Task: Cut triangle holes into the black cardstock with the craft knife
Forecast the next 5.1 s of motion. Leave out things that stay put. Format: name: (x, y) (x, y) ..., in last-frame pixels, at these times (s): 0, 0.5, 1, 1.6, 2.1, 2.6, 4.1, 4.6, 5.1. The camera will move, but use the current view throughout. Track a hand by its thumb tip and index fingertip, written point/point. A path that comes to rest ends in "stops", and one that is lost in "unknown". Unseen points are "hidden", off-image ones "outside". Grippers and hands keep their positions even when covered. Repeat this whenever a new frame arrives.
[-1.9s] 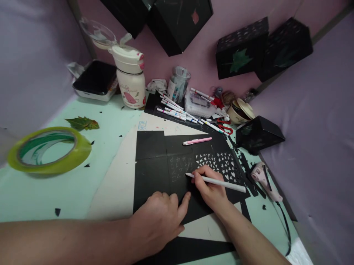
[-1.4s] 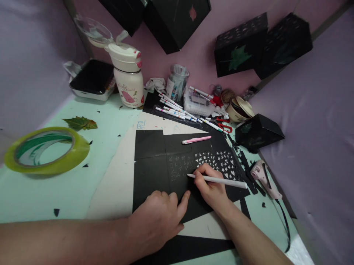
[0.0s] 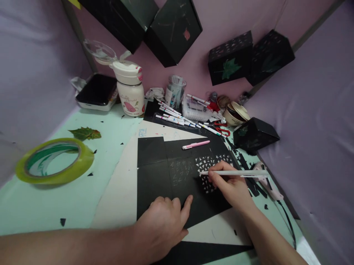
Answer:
white pen: (231, 173) (224, 177) (227, 183) (225, 176) (223, 182) stops
left hand: (189, 231)/(190, 199) (186, 222)/(197, 207) (191, 230)/(192, 198) stops
right hand: (209, 171)/(210, 176) (203, 172)/(203, 172) (209, 173)/(207, 170) (205, 174)/(204, 175) (201, 177)/(206, 180) (200, 178)/(205, 181) (202, 177)/(207, 183) stops

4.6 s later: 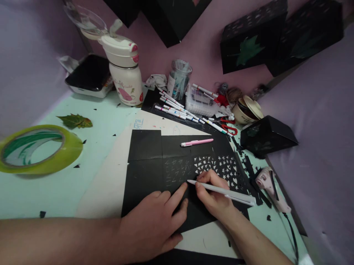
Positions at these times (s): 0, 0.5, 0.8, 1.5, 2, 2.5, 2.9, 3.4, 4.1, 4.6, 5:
white pen: (221, 191) (222, 190) (227, 186) (231, 186) (224, 189) (224, 189) (224, 190) (227, 191) (225, 190) (227, 190) (231, 186)
right hand: (197, 183)/(202, 189) (197, 182)/(203, 189) (202, 179)/(209, 187) (208, 177)/(211, 183) (203, 179)/(204, 187) (202, 179)/(203, 186) (202, 180)/(204, 187) (203, 180)/(206, 188) (202, 180)/(203, 187) (204, 181)/(207, 190) (207, 177)/(210, 184)

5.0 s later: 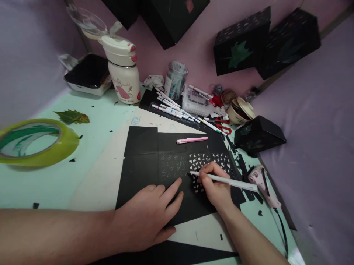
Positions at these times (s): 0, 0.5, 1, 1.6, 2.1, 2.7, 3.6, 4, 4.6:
white pen: (223, 180) (223, 180) (222, 179) (226, 186) (218, 191) (220, 193) (219, 193) (219, 193) (230, 195)
right hand: (201, 172)/(204, 179) (202, 172)/(203, 178) (200, 170)/(202, 176) (202, 178)/(203, 178) (196, 182)/(197, 187) (197, 181)/(198, 188) (196, 183)/(196, 188) (196, 184)/(198, 192) (208, 178)/(208, 183)

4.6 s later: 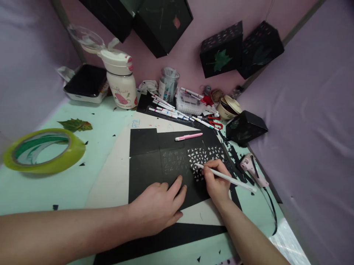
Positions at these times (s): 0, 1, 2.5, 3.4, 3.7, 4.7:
white pen: (225, 177) (216, 174) (210, 176) (209, 177) stops
right hand: (206, 167)/(206, 171) (200, 166)/(200, 170) (192, 170)/(196, 177) (191, 171)/(194, 177) stops

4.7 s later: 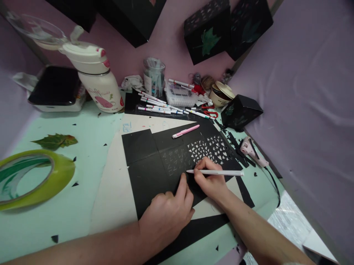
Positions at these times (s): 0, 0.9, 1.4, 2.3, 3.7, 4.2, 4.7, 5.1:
white pen: (215, 172) (216, 175) (211, 177) (215, 173) (185, 166) (187, 172) (189, 172) (190, 176)
right hand: (195, 169)/(201, 174) (197, 167)/(197, 169) (194, 166)/(193, 165) (198, 163)/(195, 162) (195, 161)/(177, 151) (194, 161)/(178, 154) (192, 161)/(180, 159) (199, 161)/(194, 162)

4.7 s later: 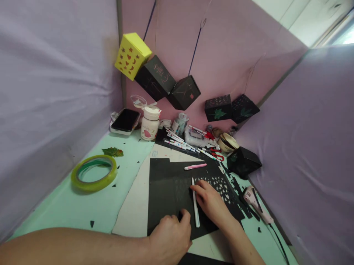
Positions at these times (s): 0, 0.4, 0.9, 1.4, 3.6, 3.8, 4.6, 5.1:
white pen: (195, 202) (196, 207) (201, 192) (198, 185) (196, 184) (196, 184) (206, 176) (210, 189)
left hand: (190, 241)/(185, 222) (187, 238)/(186, 221) (187, 237)/(185, 217) (189, 232)/(182, 223) unknown
right hand: (199, 192)/(190, 188) (205, 195)/(201, 194) (214, 193)/(209, 192) (214, 188)/(209, 182) (265, 41)/(272, 25) (229, 103)/(226, 100) (207, 183)/(208, 184) (198, 187)/(197, 186)

